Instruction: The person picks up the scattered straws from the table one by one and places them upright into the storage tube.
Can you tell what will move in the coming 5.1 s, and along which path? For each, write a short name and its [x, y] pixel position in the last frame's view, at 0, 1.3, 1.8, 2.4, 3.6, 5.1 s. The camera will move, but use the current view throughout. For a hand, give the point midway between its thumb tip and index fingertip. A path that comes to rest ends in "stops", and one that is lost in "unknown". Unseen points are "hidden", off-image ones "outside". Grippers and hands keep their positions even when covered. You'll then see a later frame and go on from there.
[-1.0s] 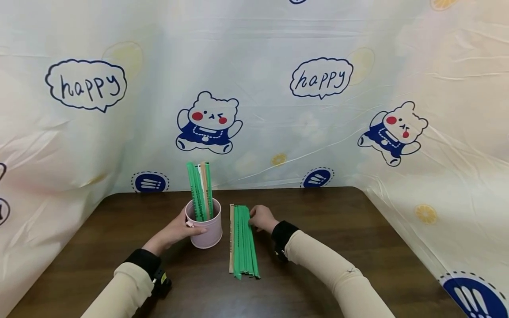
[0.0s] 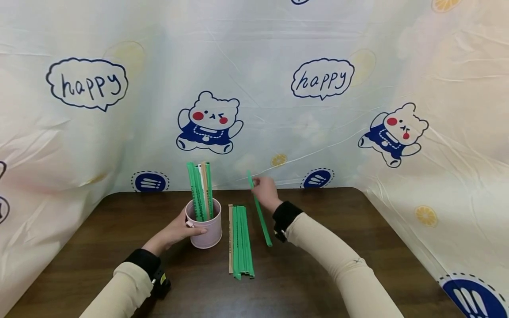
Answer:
green wrapped straw: [260, 209] [196, 191] hidden hidden hidden hidden
green wrapped straw: [247, 242] [247, 242] [247, 242] [247, 239] [236, 175] hidden
right hand: [243, 184] [182, 182] [220, 180] [237, 216] [234, 152] [208, 178]

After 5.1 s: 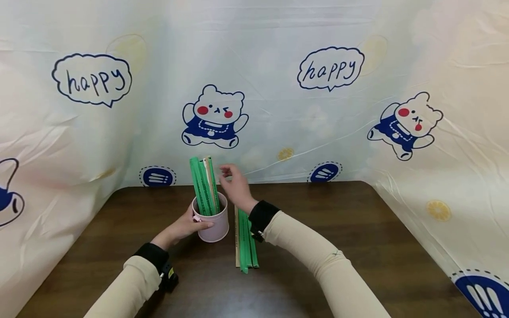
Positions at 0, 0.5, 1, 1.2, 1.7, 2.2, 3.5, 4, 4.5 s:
green wrapped straw: [252, 236] [252, 236] [252, 234] [254, 233] [260, 230] [255, 180] [210, 186] [212, 185] hidden
right hand: [213, 174] [241, 206] [243, 215] [243, 217] [245, 210] [247, 161] [202, 183] [208, 181] [237, 193]

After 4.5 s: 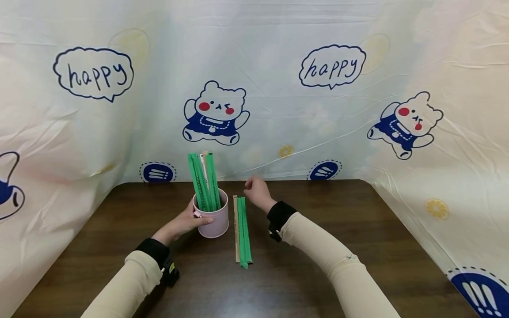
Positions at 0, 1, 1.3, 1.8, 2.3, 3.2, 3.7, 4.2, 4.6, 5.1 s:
green wrapped straw: [247, 231] [249, 229] [252, 229] [257, 176] [213, 160] [207, 179] hidden hidden hidden hidden
right hand: [238, 189] [242, 210] [241, 211] [248, 163] [207, 162] [199, 189] [226, 190] [235, 210] stops

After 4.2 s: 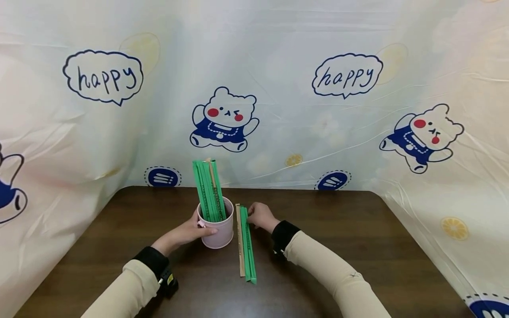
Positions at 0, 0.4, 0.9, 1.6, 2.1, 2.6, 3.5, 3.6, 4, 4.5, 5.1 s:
green wrapped straw: [249, 245] [249, 245] [249, 245] [255, 245] [261, 218] [242, 156] [215, 191] [215, 190] hidden hidden hidden
right hand: [241, 218] [240, 220] [242, 221] [239, 223] [248, 190] [239, 135] [209, 185] [214, 183] [232, 199] [236, 223] [239, 219]

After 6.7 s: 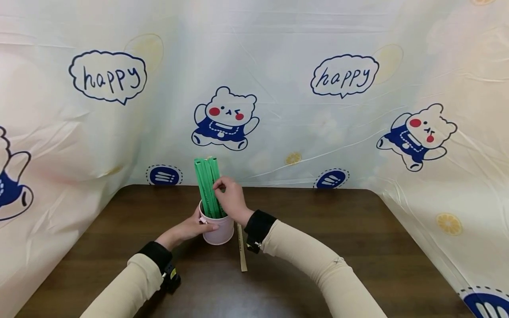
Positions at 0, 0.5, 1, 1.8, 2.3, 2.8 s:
brown paper-wrapped straw: [241, 239] [241, 239] [241, 236] [257, 222] [241, 159] [215, 186]
right hand: [207, 189] [235, 190] [232, 219] [241, 203] [234, 138] [205, 179]

